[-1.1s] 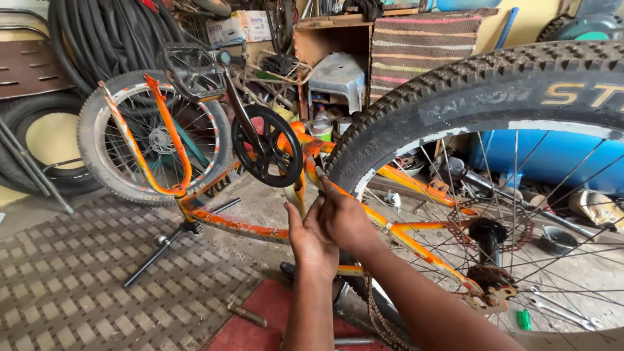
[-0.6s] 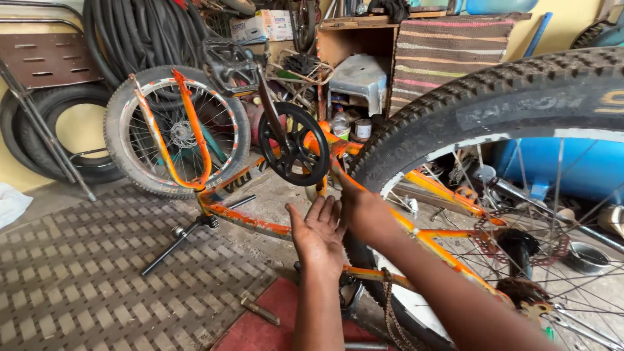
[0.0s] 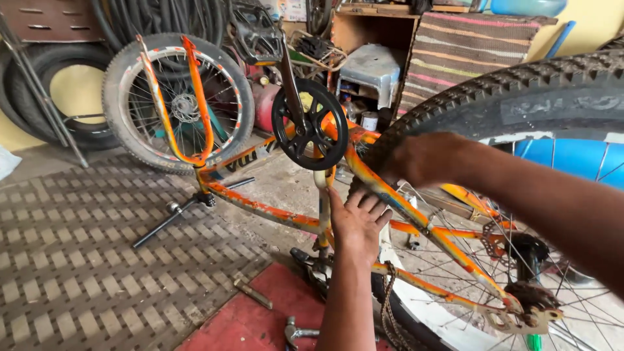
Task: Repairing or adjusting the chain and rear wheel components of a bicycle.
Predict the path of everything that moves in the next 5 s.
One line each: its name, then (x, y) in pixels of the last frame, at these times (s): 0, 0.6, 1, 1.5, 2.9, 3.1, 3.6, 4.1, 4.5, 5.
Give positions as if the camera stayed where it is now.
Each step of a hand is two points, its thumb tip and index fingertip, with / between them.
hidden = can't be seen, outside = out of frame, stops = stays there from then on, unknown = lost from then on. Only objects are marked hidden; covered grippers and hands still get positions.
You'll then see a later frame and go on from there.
slim metal hand tool: hidden hidden (458, 227) (477, 195) (469, 209) (467, 208) (472, 202) (416, 192) (428, 200) hidden
left hand: (328, 190)/(365, 185) (342, 191)/(372, 190) (368, 177)/(378, 176) (433, 166)/(435, 162) (427, 168)/(427, 166) (432, 175)/(431, 177) (335, 179)/(328, 185) (251, 200)/(230, 192) (307, 200)/(302, 194) (415, 218)/(429, 226)
right hand: (403, 168)/(383, 175) (426, 182)/(410, 182) (481, 233)/(465, 230) (494, 205)/(469, 194) (484, 208)/(460, 198) (479, 212)/(456, 201) (476, 208)/(462, 196) (440, 194)/(426, 184) (455, 207)/(445, 206) (511, 245)/(483, 249)

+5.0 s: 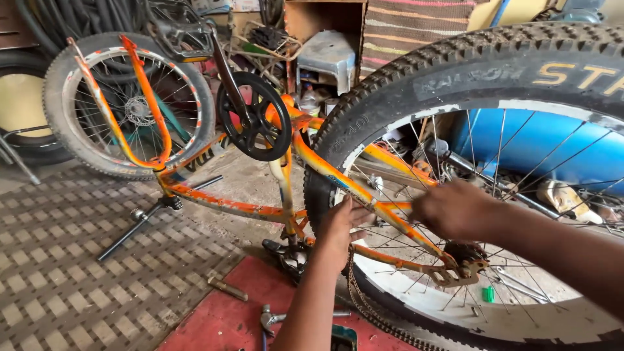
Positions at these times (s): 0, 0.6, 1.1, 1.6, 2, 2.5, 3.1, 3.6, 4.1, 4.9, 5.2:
slim metal hand tool: hidden hidden (407, 202) (360, 165) (423, 196) (409, 220) (417, 222) (415, 222) (425, 230) (436, 191) (421, 197)
left hand: (349, 198)/(364, 204) (344, 193)/(360, 196) (338, 193)/(359, 197) (348, 197)/(360, 198) (360, 212)/(360, 209) (371, 201)/(366, 196) (368, 195)/(370, 192) (365, 192)/(371, 190) (369, 185)/(370, 188) (259, 216)/(253, 211) (294, 186)/(283, 203)
right hand: (424, 212)/(405, 218) (425, 216)/(410, 217) (420, 205)/(407, 199) (375, 181)/(366, 176) (426, 206)/(418, 197) (420, 231)/(415, 222) (425, 233)/(420, 224) (424, 232)/(420, 222) (428, 231)/(422, 219) (445, 211)/(436, 207) (435, 215)/(428, 212)

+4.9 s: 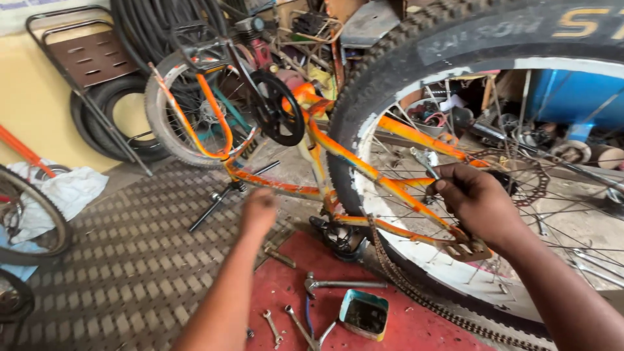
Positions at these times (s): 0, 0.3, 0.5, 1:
slim metal hand tool: (429, 168) (412, 174) (404, 184) (396, 205)
left hand: (277, 198)/(273, 195) (294, 171)/(292, 186) (219, 182)/(210, 189) (176, 209)/(153, 190)
right hand: (437, 188)/(431, 184) (425, 193)/(421, 189) (415, 201)/(412, 197) (385, 221)/(385, 214)

